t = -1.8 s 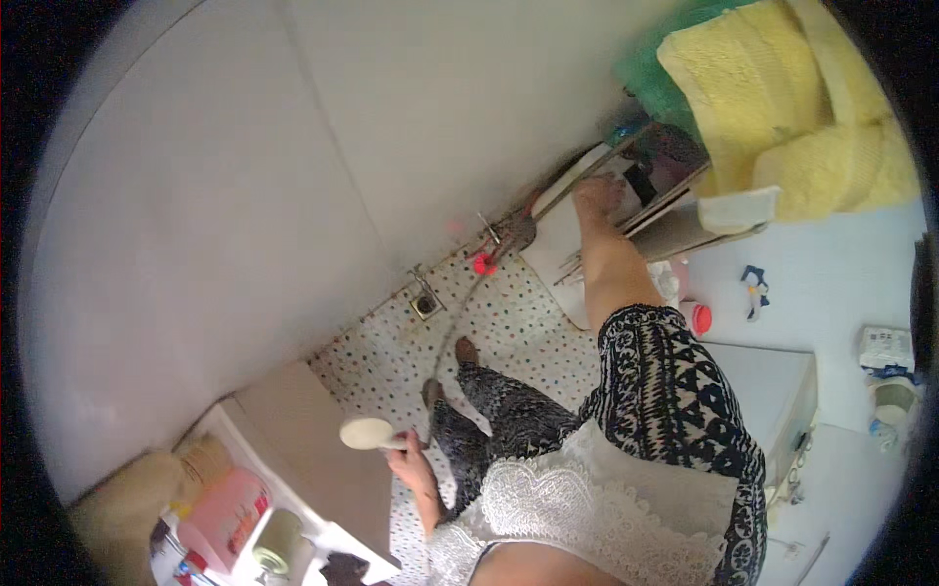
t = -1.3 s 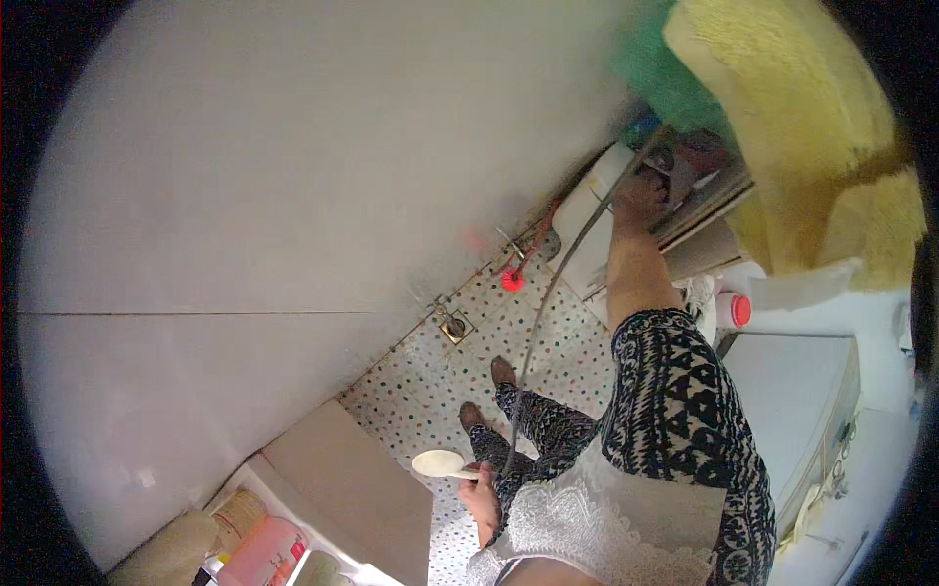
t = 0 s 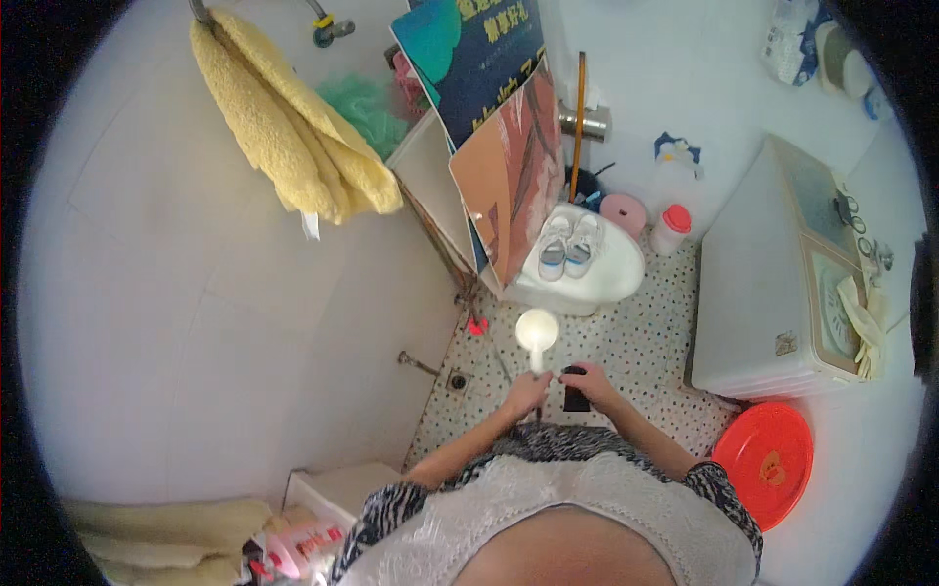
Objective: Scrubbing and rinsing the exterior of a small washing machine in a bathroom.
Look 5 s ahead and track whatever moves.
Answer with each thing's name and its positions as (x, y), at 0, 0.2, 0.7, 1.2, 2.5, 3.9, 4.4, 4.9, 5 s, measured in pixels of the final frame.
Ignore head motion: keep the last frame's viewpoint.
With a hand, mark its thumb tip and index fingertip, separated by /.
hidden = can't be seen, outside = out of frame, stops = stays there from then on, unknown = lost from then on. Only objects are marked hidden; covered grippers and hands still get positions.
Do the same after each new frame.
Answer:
cream handheld shower head: (537, 334) (609, 327) (705, 346) (708, 317) (737, 274) (721, 228) (738, 226) (736, 231) (733, 235)
black scouring pad: (575, 391) (611, 402) (663, 401) (661, 366) hidden (787, 282) (786, 300) (792, 280) (793, 298)
left hand: (551, 373)/(542, 391) (617, 364)/(604, 379) (496, 275)/(502, 281) (447, 152)/(454, 150) (596, 314)/(598, 320) (731, 237)/(729, 246) (747, 236)/(745, 242) (745, 241)/(743, 248) (743, 244)/(741, 250)
right hand: (562, 380)/(563, 378) (604, 392)/(601, 386) (674, 381)/(674, 382) (676, 337)/(676, 343) (739, 312)/(741, 315) (787, 274)/(787, 260) (791, 291)/(790, 276) (799, 271)/(800, 254) (797, 286)/(798, 268)

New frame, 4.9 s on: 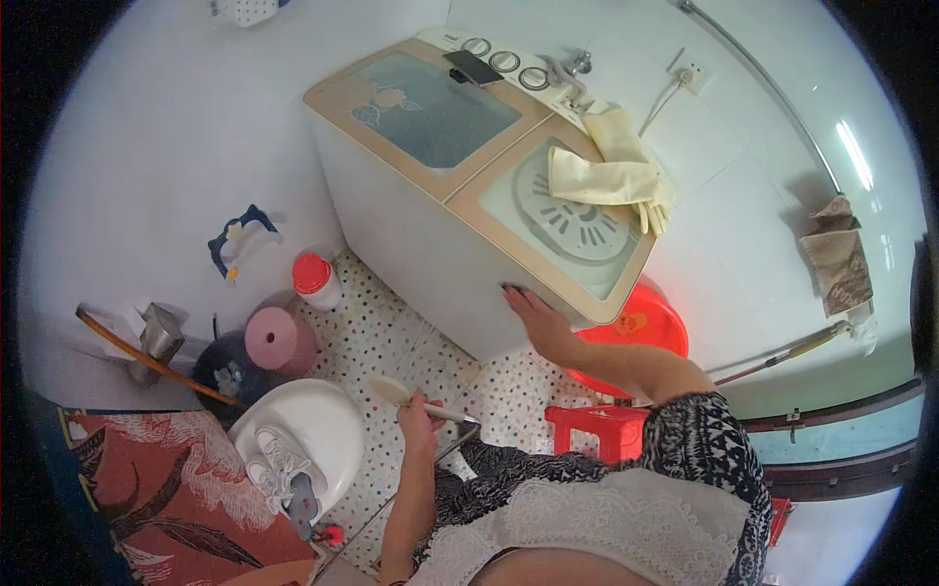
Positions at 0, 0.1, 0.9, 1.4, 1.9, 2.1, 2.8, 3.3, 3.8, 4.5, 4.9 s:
cream handheld shower head: (392, 393) (395, 403) (364, 417) (366, 416) (368, 422) (374, 418) (378, 405) (374, 414) (376, 421) (381, 422) (370, 409)
black scouring pad: (512, 290) (533, 315) (400, 262) (418, 280) (471, 346) (381, 254) (372, 262) (372, 264) (437, 335) (373, 284) (443, 340)
left hand: (417, 392)/(423, 399) (418, 399)/(424, 405) (378, 415)/(388, 420) (379, 417)/(387, 418) (381, 422)/(390, 426) (386, 416)/(394, 417) (390, 405)/(399, 405) (387, 416)/(395, 417) (387, 419)/(395, 420) (392, 417)/(399, 418) (379, 409)/(387, 409)
right hand: (525, 320)/(506, 290) (540, 338)/(519, 315) (418, 295)/(400, 274) (431, 324)/(414, 290) (483, 375)/(461, 352) (402, 290)/(382, 270) (385, 284)/(370, 270) (384, 285)/(370, 271) (442, 347)/(435, 338) (389, 302)/(381, 296) (453, 353)/(439, 344)

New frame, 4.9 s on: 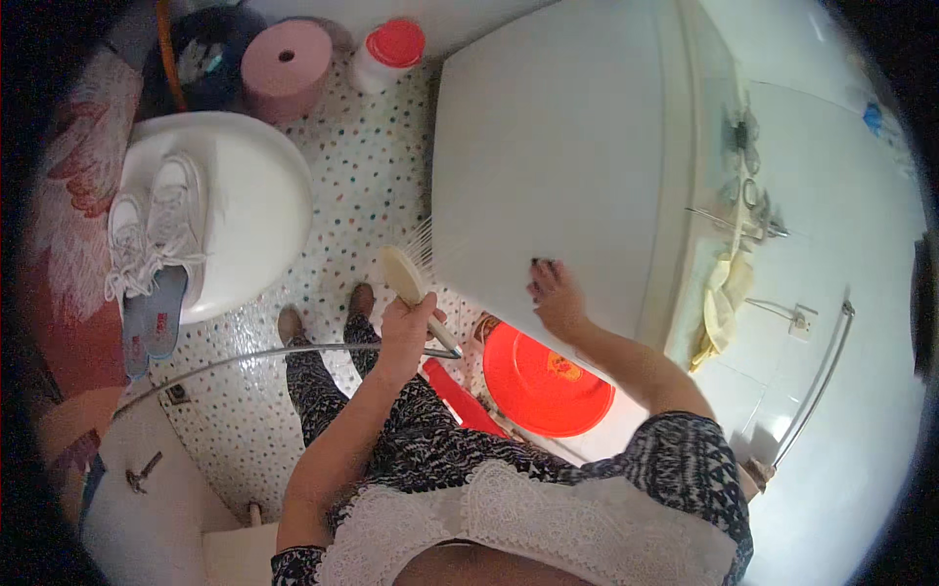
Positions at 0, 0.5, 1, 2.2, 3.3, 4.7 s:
cream handheld shower head: (405, 278) (404, 181) (403, 147) (380, 165) (368, 170) (385, 242)
black scouring pad: (543, 270) (549, 153) (571, 29) (500, 126) (451, 189) (478, 259)
left hand: (429, 296)/(432, 302) (443, 204)/(448, 219) (438, 152)/(443, 165) (403, 176)/(406, 185) (389, 174)/(391, 181) (405, 254)/(405, 261)
right hand: (539, 292)/(532, 267) (546, 196)/(543, 168) (555, 64)/(561, 38) (493, 153)/(488, 131) (449, 182)/(451, 172) (487, 275)/(478, 260)

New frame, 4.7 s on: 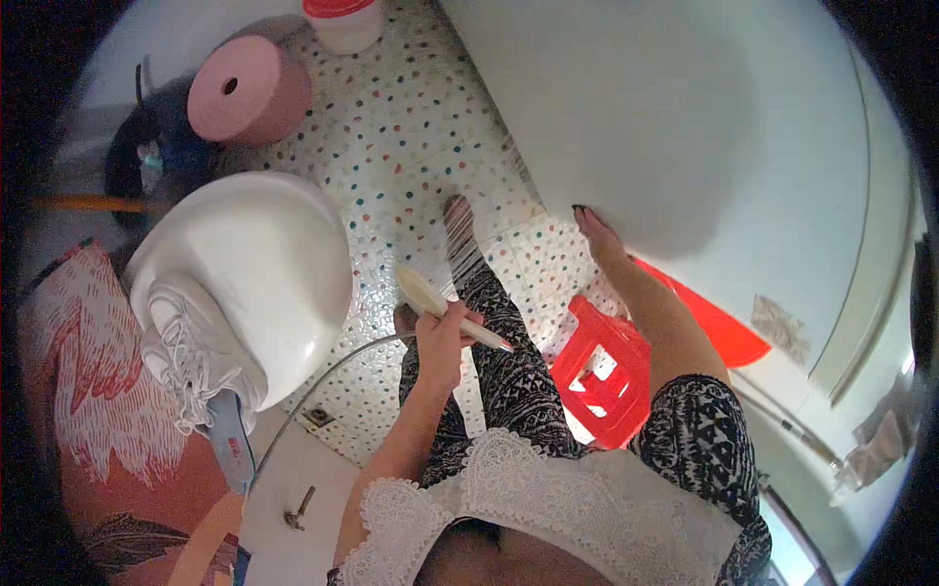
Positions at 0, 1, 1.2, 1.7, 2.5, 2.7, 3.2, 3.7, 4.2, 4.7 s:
cream handheld shower head: (423, 293) (529, 229) (497, 220) (547, 229) (651, 328) (667, 342) (714, 377) (730, 376) (760, 417) (816, 418)
black scouring pad: (581, 212) (582, 240) (592, 234) (569, 239) (678, 309) (666, 303) (653, 291) (686, 315) (734, 340) (784, 369)
left hand: (458, 300)/(464, 305) (524, 250)/(518, 249) (504, 242)/(499, 242) (539, 246)/(536, 246) (641, 340)/(643, 331) (654, 354)/(656, 345) (698, 383)/(711, 381) (719, 379)/(730, 383) (746, 419)/(758, 425) (810, 419)/(821, 416)
right hand: (600, 230)/(581, 213) (583, 248)/(574, 231) (574, 265)/(578, 232) (571, 257)/(565, 235) (664, 307)/(685, 312) (659, 303)/(674, 303) (651, 293)/(654, 286) (684, 321)/(688, 307) (747, 386)/(761, 378) (775, 378)/(785, 360)

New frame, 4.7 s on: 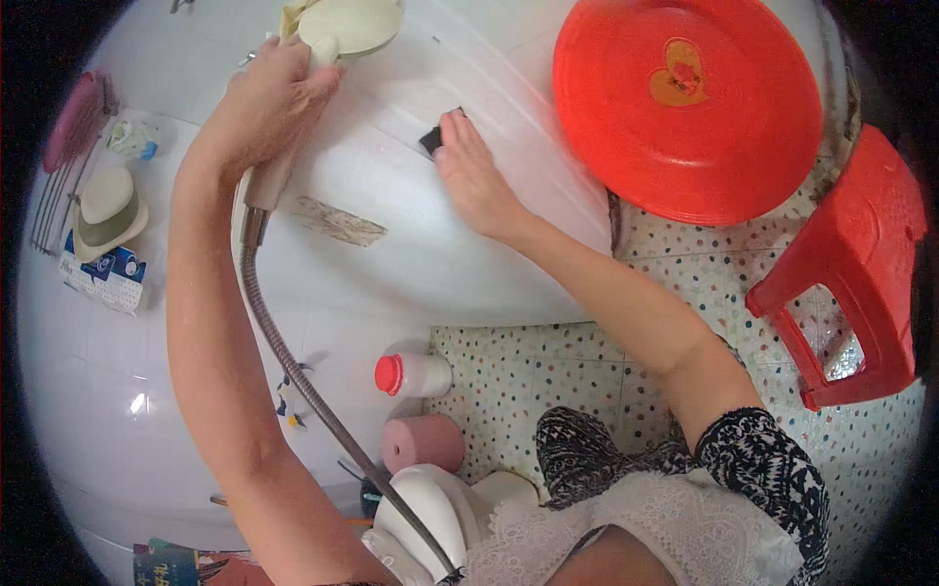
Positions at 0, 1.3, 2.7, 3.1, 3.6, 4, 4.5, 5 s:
cream handheld shower head: (348, 25) outside outside outside outside outside outside outside
black scouring pad: (442, 133) hidden outside outside outside outside outside outside
left hand: (331, 80)/(304, 80) outside outside outside outside outside outside outside
right hand: (439, 165)/(451, 125) outside outside outside outside outside outside outside

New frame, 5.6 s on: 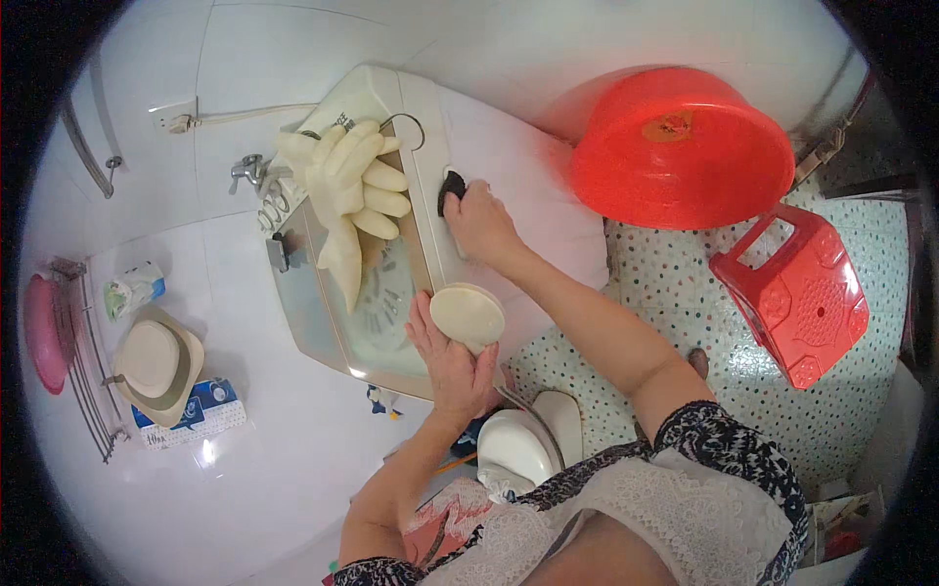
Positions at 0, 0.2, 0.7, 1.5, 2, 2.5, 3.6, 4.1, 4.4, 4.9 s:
cream handheld shower head: (468, 316) (476, 313) (472, 317) (476, 308) (481, 299) (495, 283) (480, 328) (444, 358) (441, 343) (429, 357)
black scouring pad: (450, 190) (449, 118) (421, 103) (499, 161) (495, 126) (493, 124) (563, 237) (600, 209) (641, 150) (642, 159)
left hand: (486, 342)/(474, 320) (493, 338)/(480, 312) (489, 341)/(474, 311) (492, 327)/(478, 300) (498, 317)/(486, 288) (523, 294)/(509, 280) (504, 367)/(474, 367) (465, 396)/(440, 390) (462, 381)/(437, 372) (444, 394)/(420, 384)
right hand: (449, 191)/(469, 194) (450, 126)/(471, 130) (422, 129)/(427, 97) (493, 177)/(497, 156) (492, 144)/(488, 129) (500, 141)/(495, 120) (565, 245)/(568, 242) (610, 189)/(608, 180) (663, 102)/(652, 115) (648, 118)/(641, 126)

